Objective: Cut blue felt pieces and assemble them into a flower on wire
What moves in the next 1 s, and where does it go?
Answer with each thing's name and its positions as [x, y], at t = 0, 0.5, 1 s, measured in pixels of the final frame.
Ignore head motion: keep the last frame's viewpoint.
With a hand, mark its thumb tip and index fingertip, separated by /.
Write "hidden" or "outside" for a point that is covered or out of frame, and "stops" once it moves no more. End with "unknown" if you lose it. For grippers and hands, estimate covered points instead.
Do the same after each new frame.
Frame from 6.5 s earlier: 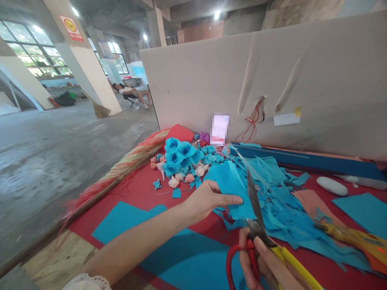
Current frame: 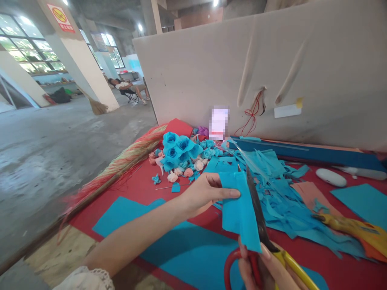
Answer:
small folded blue felt piece: [238, 208] [238, 212] [232, 189]
left hand: [243, 195]/[239, 191] [245, 203]/[243, 196] [236, 178]/[232, 178]

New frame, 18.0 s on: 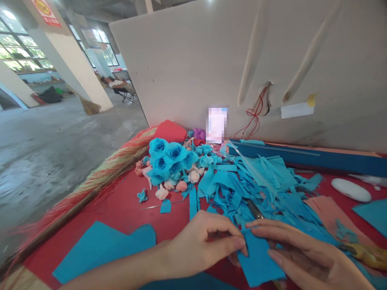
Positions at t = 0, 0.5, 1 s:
small folded blue felt piece: [259, 258] [262, 257] [242, 238]
left hand: [248, 241]/[249, 262] [249, 246]/[253, 270] [243, 227]/[236, 251]

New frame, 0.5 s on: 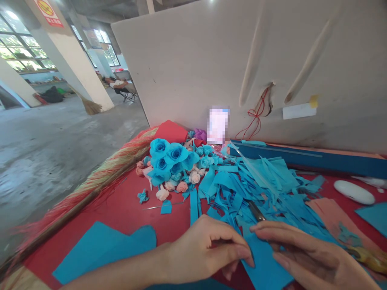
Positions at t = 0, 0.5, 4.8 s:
small folded blue felt piece: [265, 261] [244, 242] outside
left hand: [252, 250]/[256, 274] [246, 230]/[239, 254] outside

